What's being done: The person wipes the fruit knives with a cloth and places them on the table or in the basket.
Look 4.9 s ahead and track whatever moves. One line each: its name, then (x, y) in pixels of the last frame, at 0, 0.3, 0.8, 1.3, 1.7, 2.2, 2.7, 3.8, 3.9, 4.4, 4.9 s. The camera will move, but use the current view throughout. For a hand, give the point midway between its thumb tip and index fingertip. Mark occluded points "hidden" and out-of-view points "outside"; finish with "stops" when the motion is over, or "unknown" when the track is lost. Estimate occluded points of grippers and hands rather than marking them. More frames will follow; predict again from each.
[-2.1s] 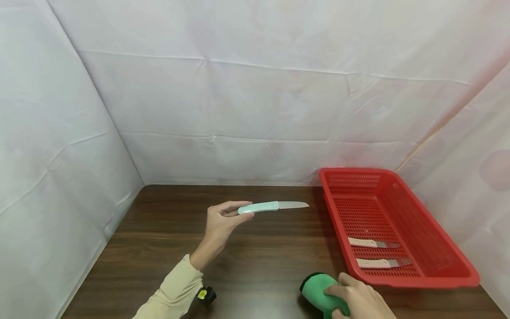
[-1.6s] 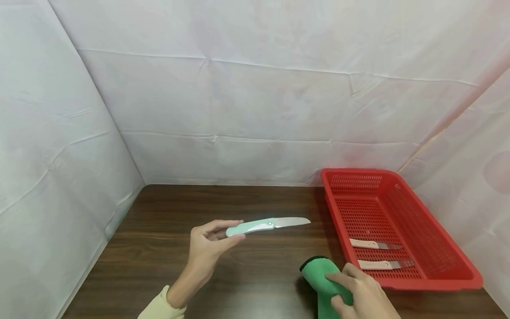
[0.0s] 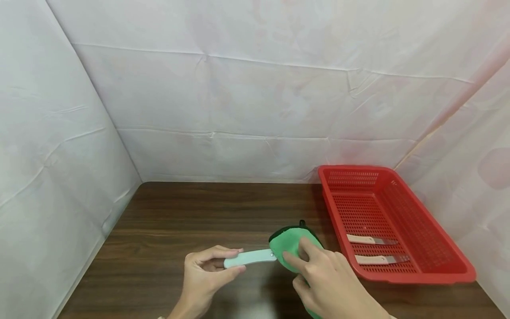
green cloth with black trim: (299, 254) (298, 257) (313, 264) (319, 261) (305, 258) (302, 259) (314, 263) (297, 259) (299, 259) (313, 261) (313, 258)
left hand: (239, 265) (238, 270) (234, 272) (236, 273) (241, 274) (238, 275) (232, 276) (239, 275) (238, 275) (229, 272) (236, 273)
right hand: (291, 273) (299, 275) (310, 270) (317, 258) (299, 266) (300, 275) (310, 272) (292, 278) (295, 276) (308, 268) (308, 262)

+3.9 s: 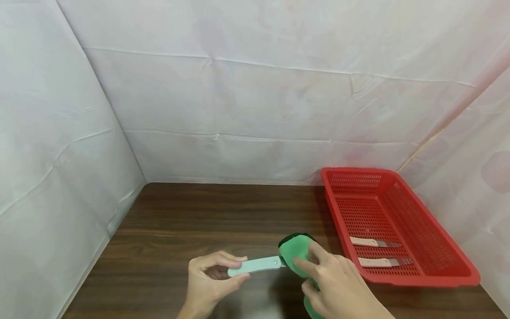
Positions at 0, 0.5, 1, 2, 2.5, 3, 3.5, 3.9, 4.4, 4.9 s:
green cloth with black trim: (303, 260) (316, 262) (317, 259) (316, 264) (327, 266) (327, 268) (332, 261) (312, 260) (300, 258) (311, 263)
left hand: (242, 275) (233, 272) (240, 274) (238, 272) (235, 262) (236, 259) (241, 266) (247, 269) (246, 271) (240, 271)
right hand: (298, 277) (312, 269) (311, 263) (315, 278) (327, 274) (328, 274) (331, 258) (306, 260) (299, 279) (311, 277)

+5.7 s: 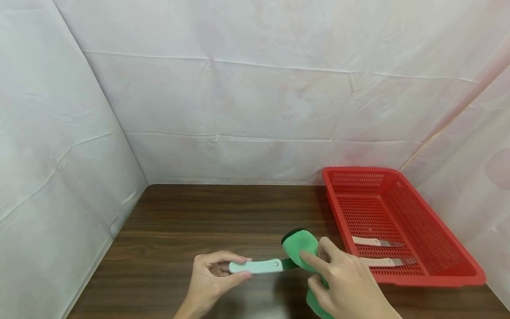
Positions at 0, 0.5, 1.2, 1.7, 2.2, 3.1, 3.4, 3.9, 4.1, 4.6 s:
green cloth with black trim: (308, 261) (302, 260) (321, 263) (321, 262) (303, 260) (323, 262) (324, 260) (303, 258) (302, 258) (317, 263)
right hand: (307, 270) (301, 280) (320, 269) (318, 265) (295, 278) (320, 267) (322, 261) (297, 274) (296, 278) (313, 272)

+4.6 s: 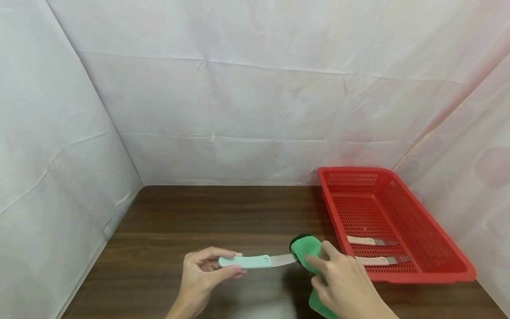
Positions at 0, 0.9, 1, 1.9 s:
mint-handled fruit knife: (264, 261) (278, 224) (282, 221) hidden
green cloth with black trim: (313, 262) (331, 270) (332, 267) hidden
left hand: (234, 266) (252, 229) (257, 226) unknown
right hand: (309, 272) (333, 267) (334, 263) unknown

